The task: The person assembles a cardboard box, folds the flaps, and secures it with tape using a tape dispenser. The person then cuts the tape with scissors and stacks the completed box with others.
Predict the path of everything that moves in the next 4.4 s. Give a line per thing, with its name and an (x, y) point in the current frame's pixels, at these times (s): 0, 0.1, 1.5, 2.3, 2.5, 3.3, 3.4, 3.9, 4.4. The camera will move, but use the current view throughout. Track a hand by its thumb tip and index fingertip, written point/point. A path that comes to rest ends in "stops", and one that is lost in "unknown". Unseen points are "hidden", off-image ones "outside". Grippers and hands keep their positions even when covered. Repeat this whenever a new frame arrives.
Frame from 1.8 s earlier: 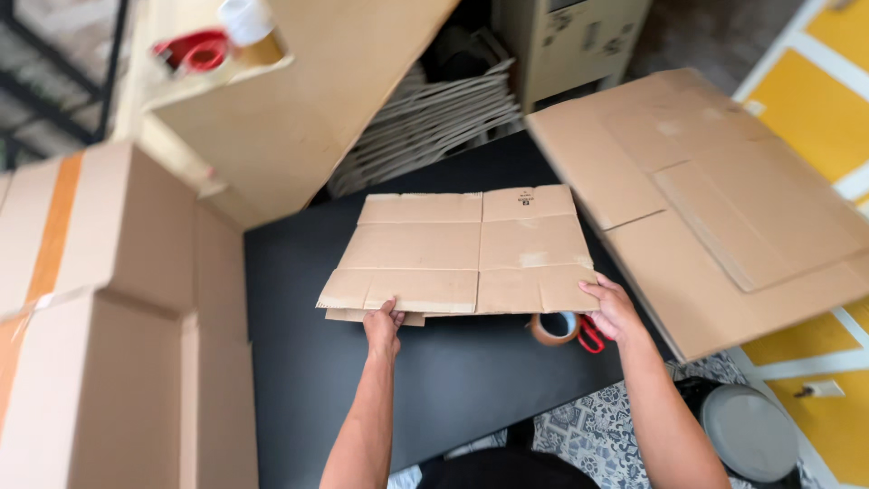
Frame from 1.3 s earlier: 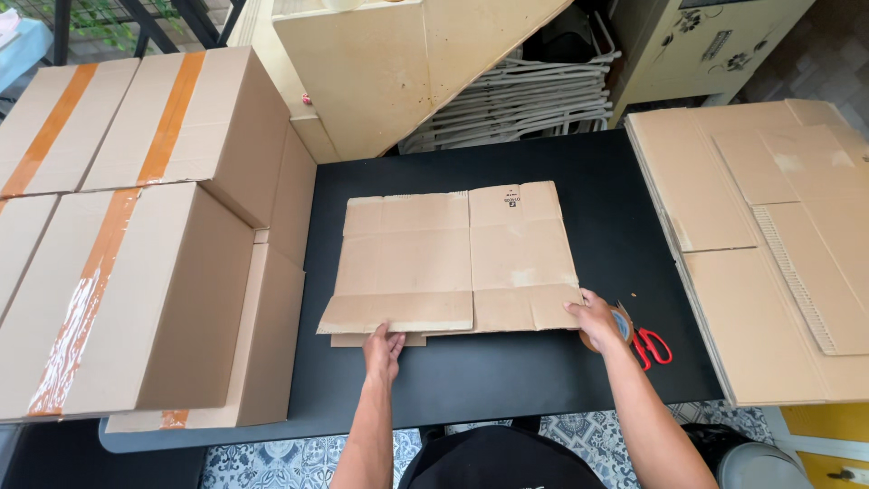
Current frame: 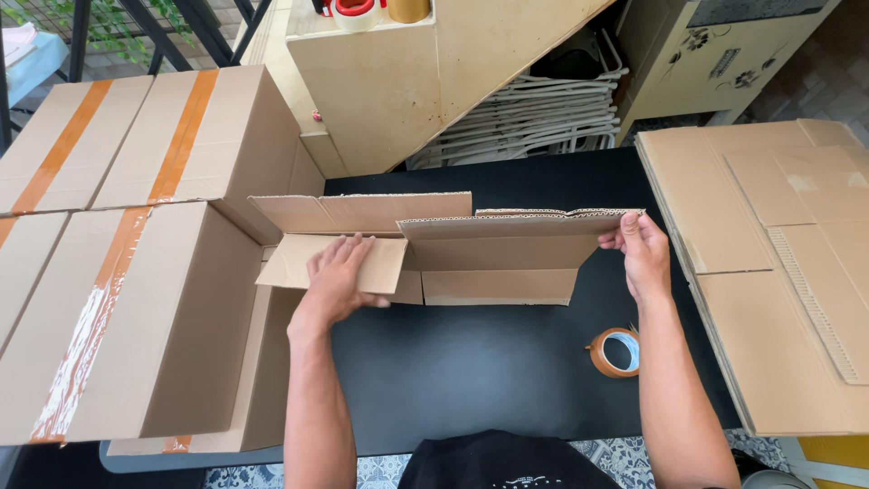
small cardboard box: (448, 250) (450, 251) (463, 284) (457, 296) (456, 295) (458, 325) (464, 335) (476, 311) (475, 304)
left hand: (381, 300)/(370, 241) (366, 300)/(371, 244) (373, 274)/(376, 274) (383, 288)/(392, 286) (377, 294)/(393, 290) (368, 344)/(397, 356) (377, 348)/(400, 358) (420, 341)/(433, 338) (447, 338)/(458, 353)
right hand: (629, 210)/(613, 226) (633, 210)/(616, 228) (629, 231)/(669, 198) (626, 240)/(636, 222) (619, 275)/(646, 231) (610, 337)/(608, 297) (603, 334)/(596, 310) (596, 281)/(598, 285) (568, 298)/(577, 311)

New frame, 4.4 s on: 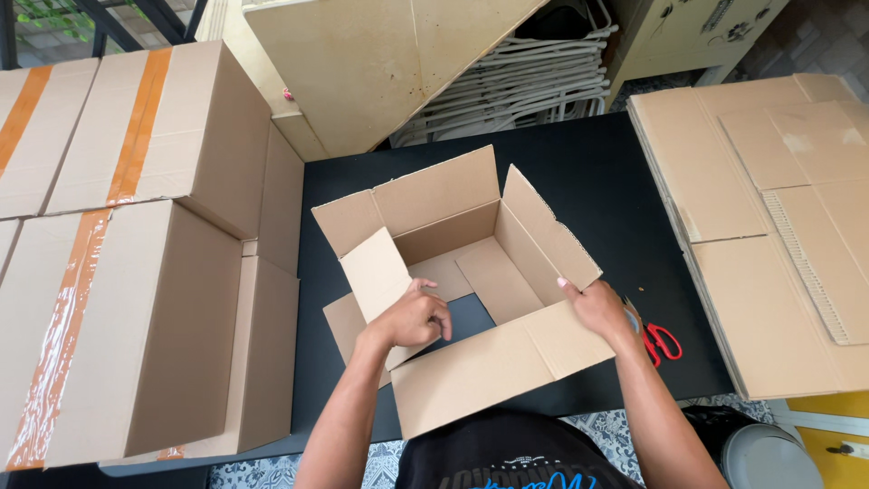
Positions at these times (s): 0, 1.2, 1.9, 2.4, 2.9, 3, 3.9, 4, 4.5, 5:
left hand: (434, 327)/(446, 341) (384, 265)/(347, 248) (376, 277)/(346, 252) (395, 353)/(368, 303) (364, 328)/(376, 311) (362, 337)/(376, 314) (382, 332)/(357, 294) (382, 329)/(358, 292) (379, 328)/(357, 293) (385, 301)/(371, 275)
right hand: (557, 278)/(566, 290) (522, 331)/(521, 279) (550, 353)/(540, 294) (549, 348)/(540, 296) (553, 320)/(545, 300) (555, 316)/(548, 304) (531, 285)/(544, 253) (523, 260)/(535, 230) (538, 199)/(521, 202) (520, 245)/(525, 212)

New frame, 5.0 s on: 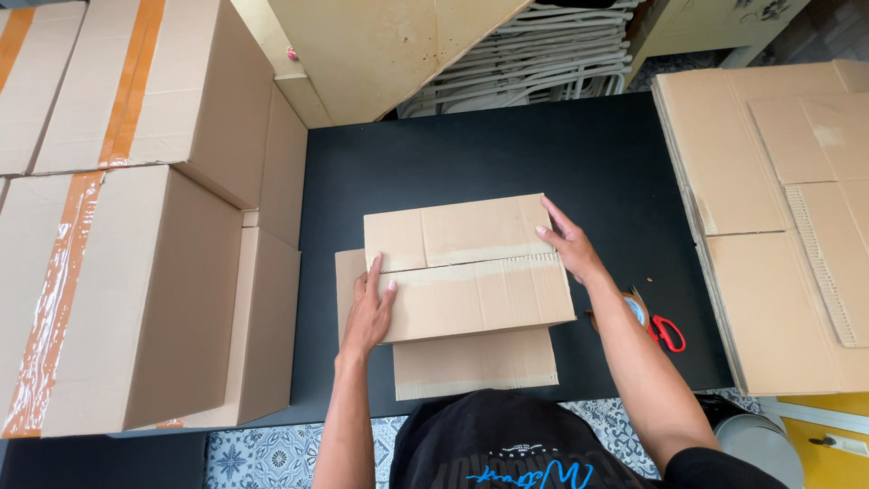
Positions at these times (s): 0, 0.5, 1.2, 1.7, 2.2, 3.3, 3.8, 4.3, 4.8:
roll of brown packing tape: (633, 311) (633, 311) (633, 311) (620, 315) (600, 225) (498, 248) (461, 257) (391, 266) (384, 267)
left hand: (393, 283)/(379, 255) (389, 254)/(372, 242) (388, 254)/(371, 238) (388, 255)/(372, 239) (388, 256)/(372, 239) (507, 235)/(489, 220) (432, 233)/(433, 238) (361, 252)/(368, 255) (343, 267)/(351, 267)
right hand: (535, 232)/(542, 197) (531, 235)/(549, 202) (542, 244)/(555, 211) (588, 337)/(609, 314) (589, 251)/(601, 241) (514, 245)/(504, 234) (482, 250)/(475, 245) (402, 245)/(403, 247) (373, 252)/(382, 256)

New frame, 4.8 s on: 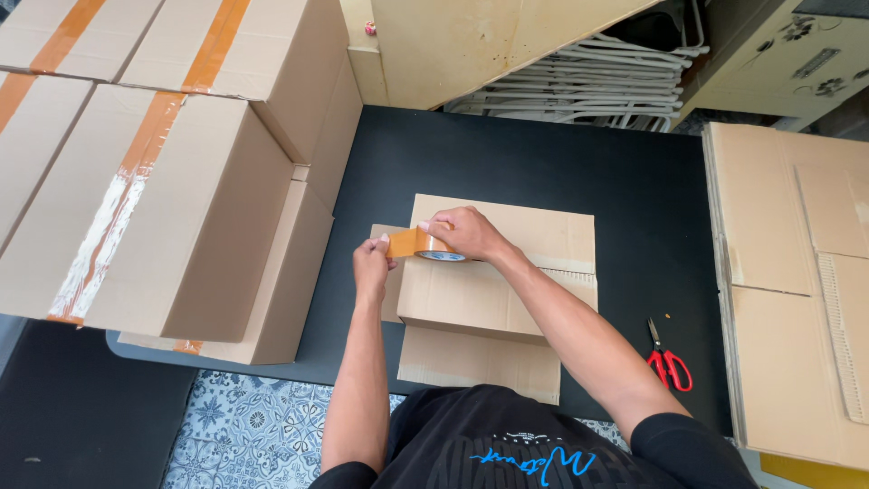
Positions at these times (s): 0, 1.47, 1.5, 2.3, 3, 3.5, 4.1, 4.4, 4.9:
small cardboard box: (494, 277) (499, 269) (499, 269) (507, 272) (512, 277) (513, 275) (507, 274) (514, 275) (492, 282)
roll of brown packing tape: (440, 242) (451, 216) (451, 217) (607, 263) (659, 298) (650, 302) (638, 301) (650, 307) (630, 303)
left hand: (384, 239)/(391, 241) (432, 238)/(427, 203) (432, 237)/(427, 204) (434, 243)/(436, 212) (441, 242)/(447, 213) (440, 241)/(447, 212) (549, 278)/(557, 240) (617, 333)/(623, 269) (613, 326)/(620, 265)
right hand: (423, 228)/(428, 235) (452, 205)/(459, 220) (456, 206)/(462, 222) (588, 250)/(592, 254) (635, 263)/(633, 289) (633, 269)/(634, 285) (620, 269)/(631, 303) (633, 273)/(643, 309) (613, 277)/(622, 306)

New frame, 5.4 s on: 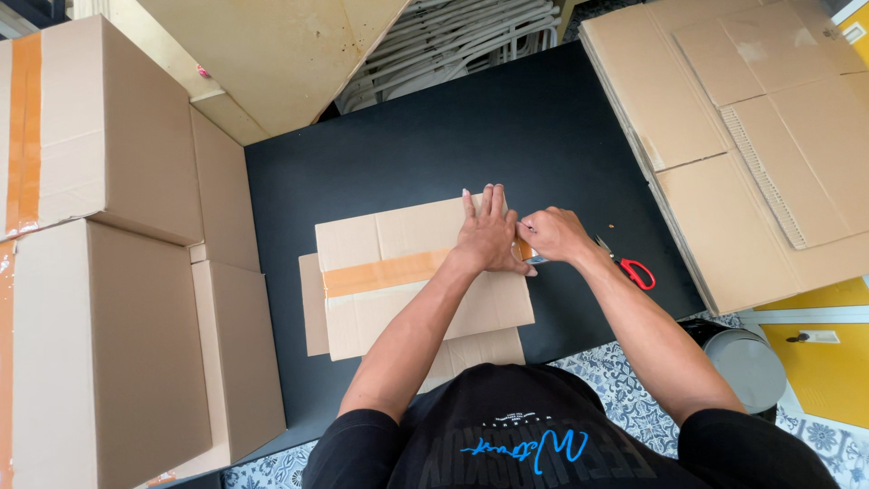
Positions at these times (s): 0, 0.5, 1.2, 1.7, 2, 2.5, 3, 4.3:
small cardboard box: (422, 281) (420, 281) (419, 281) (420, 276) (420, 272) (423, 270) (427, 243) (393, 198)
roll of brown packing tape: (535, 250) (531, 249) (531, 247) (521, 247) (519, 245) (526, 246) (532, 250) (459, 285)
left hand: (532, 274)/(512, 223) (526, 271)/(506, 225) (527, 269)/(505, 225) (491, 300)/(465, 261) (367, 264)/(315, 254) (347, 260)/(349, 294) (361, 202)/(331, 201) (423, 274)/(449, 242)
right hand: (519, 225)/(538, 245) (517, 227)/(541, 246) (514, 225)/(535, 245) (508, 224)/(533, 242) (507, 222)/(532, 243) (515, 223)/(537, 244) (527, 224)/(539, 242) (472, 293)/(469, 289)

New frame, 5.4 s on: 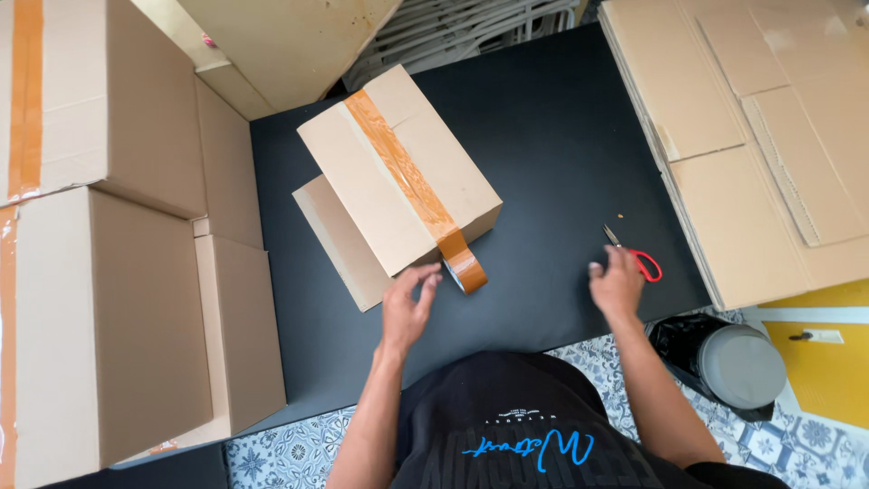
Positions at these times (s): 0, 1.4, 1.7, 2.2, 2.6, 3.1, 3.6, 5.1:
roll of brown packing tape: (466, 272) (475, 273) (473, 280) (463, 308) (452, 327) (451, 331) (449, 335) hidden
red-handled scissors: (634, 258) (599, 252) (541, 257) (503, 276) (478, 304) (463, 311) (464, 309) (613, 262)
left hand: (437, 278)/(444, 265) (482, 278)/(451, 252) (485, 282)/(455, 252) (465, 295)/(461, 273) (452, 310)/(453, 297) (447, 304)/(454, 300) (446, 305)/(450, 308) (336, 345)/(338, 346)
right hand: (590, 265)/(599, 248) (589, 258)/(601, 242) (539, 268)/(537, 239) (509, 289)/(505, 262) (495, 313)/(489, 290) (480, 318)/(475, 295) (483, 315)/(477, 296) (617, 267)/(633, 253)

